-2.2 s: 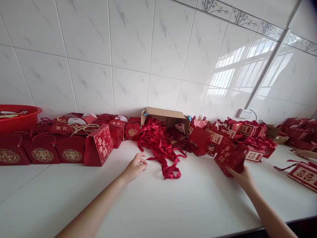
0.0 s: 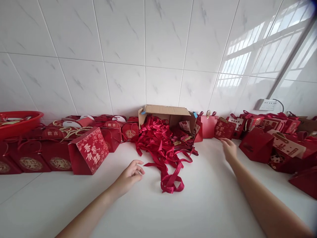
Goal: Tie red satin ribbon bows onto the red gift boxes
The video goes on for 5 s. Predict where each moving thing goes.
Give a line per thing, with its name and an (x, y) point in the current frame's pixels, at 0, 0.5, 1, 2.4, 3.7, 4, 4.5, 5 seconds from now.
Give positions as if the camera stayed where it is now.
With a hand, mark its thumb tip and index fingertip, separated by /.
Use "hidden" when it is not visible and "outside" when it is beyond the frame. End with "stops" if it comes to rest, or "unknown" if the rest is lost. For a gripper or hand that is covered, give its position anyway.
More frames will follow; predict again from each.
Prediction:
red gift box with cartoon couple: (198, 131) (200, 131) (235, 142) stops
red floral gift box: (89, 151) (89, 151) (89, 151) (110, 157) (129, 164) stops
dark red handle strap: hidden hidden hidden hidden hidden hidden (184, 124) (161, 117)
left hand: (142, 176)/(143, 166) (142, 176)/(143, 166) (142, 176)/(143, 166) (101, 149)/(98, 148) (100, 149)/(101, 151) (101, 149)/(103, 151) (71, 143)/(83, 140) (137, 127)/(142, 117)
right hand: (218, 139)/(219, 137) (199, 141)/(198, 141) (231, 153)/(232, 150) (180, 166)/(178, 157) (190, 136)/(189, 134) (186, 137)/(186, 137) (192, 117)/(193, 117) (177, 129)/(177, 121)

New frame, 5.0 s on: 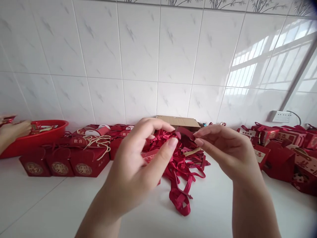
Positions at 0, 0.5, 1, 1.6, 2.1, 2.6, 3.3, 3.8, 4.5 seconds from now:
red floral gift box: (150, 157) (150, 157) (150, 157) (150, 157) (150, 157) (150, 157) (144, 174) (159, 145) (179, 155)
dark red handle strap: (186, 134) (179, 150) (191, 161) (176, 180) (181, 186) (178, 229) (163, 236) (153, 182) (151, 165)
left hand: (171, 143)/(173, 134) (181, 155)/(186, 158) (185, 163)/(194, 171) (185, 163)/(194, 159) (187, 164)/(194, 175) (193, 187)/(200, 208) (142, 164)/(141, 150) (156, 128)/(143, 108) (173, 138)/(172, 136)
right hand: (198, 143)/(198, 137) (193, 150)/(193, 142) (198, 160)/(201, 167) (197, 166)/(190, 178) (201, 173)/(188, 186) (202, 201)/(195, 218) (198, 186)/(193, 195) (185, 160)/(185, 164) (187, 149)/(189, 151)

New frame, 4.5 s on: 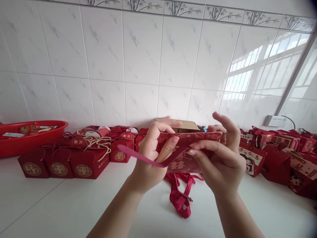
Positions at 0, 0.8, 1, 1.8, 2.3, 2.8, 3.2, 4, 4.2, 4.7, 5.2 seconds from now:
red floral gift box: (184, 152) (188, 154) (188, 154) (195, 146) (188, 148) (187, 147) (189, 147) (188, 147) (186, 147) (189, 157) (185, 163)
dark red handle strap: (156, 163) (163, 169) (168, 172) (164, 139) (166, 152) (177, 145) (181, 146) (170, 156) (169, 151) (163, 155) (169, 142)
left hand: (178, 137)/(176, 136) (182, 146)/(182, 141) (183, 147)/(184, 143) (161, 127)/(138, 101) (166, 140)/(177, 142) (174, 148)/(183, 138) (177, 149)/(189, 145) (178, 162)/(191, 158) (177, 153)/(189, 154) (175, 154)/(189, 156) (174, 146)/(179, 133)
right hand: (190, 148)/(192, 150) (193, 147)/(195, 146) (194, 145)/(205, 136) (193, 156)/(209, 154) (186, 153)/(199, 154) (185, 152)/(196, 153) (185, 151)/(195, 153) (185, 157)/(193, 146) (184, 154)/(190, 145) (182, 158)/(187, 156) (178, 149)/(186, 151)

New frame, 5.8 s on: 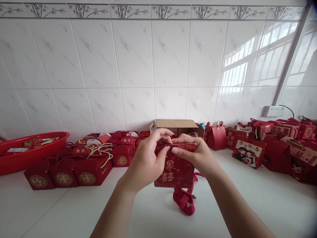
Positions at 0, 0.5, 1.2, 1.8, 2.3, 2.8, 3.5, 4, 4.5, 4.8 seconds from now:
red floral gift box: hidden hidden hidden hidden hidden (211, 156) (231, 147) stops
left hand: (168, 146)/(173, 136) (167, 145)/(173, 137) (169, 145)/(167, 123) (169, 141)/(170, 142) (172, 145)/(173, 148) (167, 140)/(154, 117) (167, 139)/(164, 126) (167, 140)/(160, 121) (165, 138)/(159, 120) (165, 139)/(159, 119)
right hand: (171, 151)/(167, 143) (170, 149)/(171, 145) (172, 151)/(180, 150) (170, 155)/(175, 155) (168, 156)/(167, 153) (210, 138)/(208, 135) (194, 194)/(192, 187) (194, 151)/(193, 150) (193, 158)/(195, 156) (198, 162)/(200, 161)

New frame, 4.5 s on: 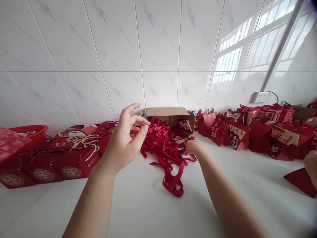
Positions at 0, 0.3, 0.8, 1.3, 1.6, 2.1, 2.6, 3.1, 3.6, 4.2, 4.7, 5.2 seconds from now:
dark red handle strap: hidden hidden hidden (194, 141) (183, 122) (152, 126) (154, 133) (161, 145) (160, 151) (162, 152) (169, 162) (171, 167)
left hand: (149, 127)/(142, 106) (148, 127)/(141, 105) (145, 124)/(139, 106) (147, 125)/(139, 106) (151, 126)/(151, 121) (138, 114)/(140, 114) (159, 137)/(143, 116) (166, 152)/(151, 124) (170, 159)/(145, 117) (160, 145)/(165, 138) (163, 147)/(165, 153) (159, 144)/(163, 148)
right hand: (183, 145)/(185, 144) (188, 149)/(189, 148) (194, 138)/(196, 137) (193, 140)/(194, 139) (187, 125)/(186, 125) (167, 130)/(165, 129) (168, 139)/(167, 128) (169, 150)/(168, 149) (169, 157)/(169, 153) (172, 147)/(168, 150) (171, 151)/(168, 161) (172, 156)/(166, 167)

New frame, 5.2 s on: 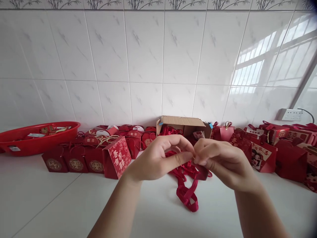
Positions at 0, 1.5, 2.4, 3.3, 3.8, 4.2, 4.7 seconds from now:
dark red handle strap: (201, 172) (189, 149) (190, 150) (182, 144) (174, 132) (167, 140) (176, 146)
red floral gift box: (117, 157) (181, 149) (188, 149) (189, 150) (199, 144) (186, 154) (191, 154)
left hand: (189, 150)/(191, 154) (176, 126)/(172, 129) (186, 134)/(185, 136) (192, 140)/(184, 135) (174, 134)/(171, 137) (169, 127)/(165, 122) (184, 143)/(190, 143)
right hand: (201, 162)/(198, 170) (189, 139)/(189, 141) (195, 137)/(204, 125) (193, 136)/(203, 129) (203, 131)/(215, 133) (188, 158)/(200, 154) (193, 153)/(203, 150)

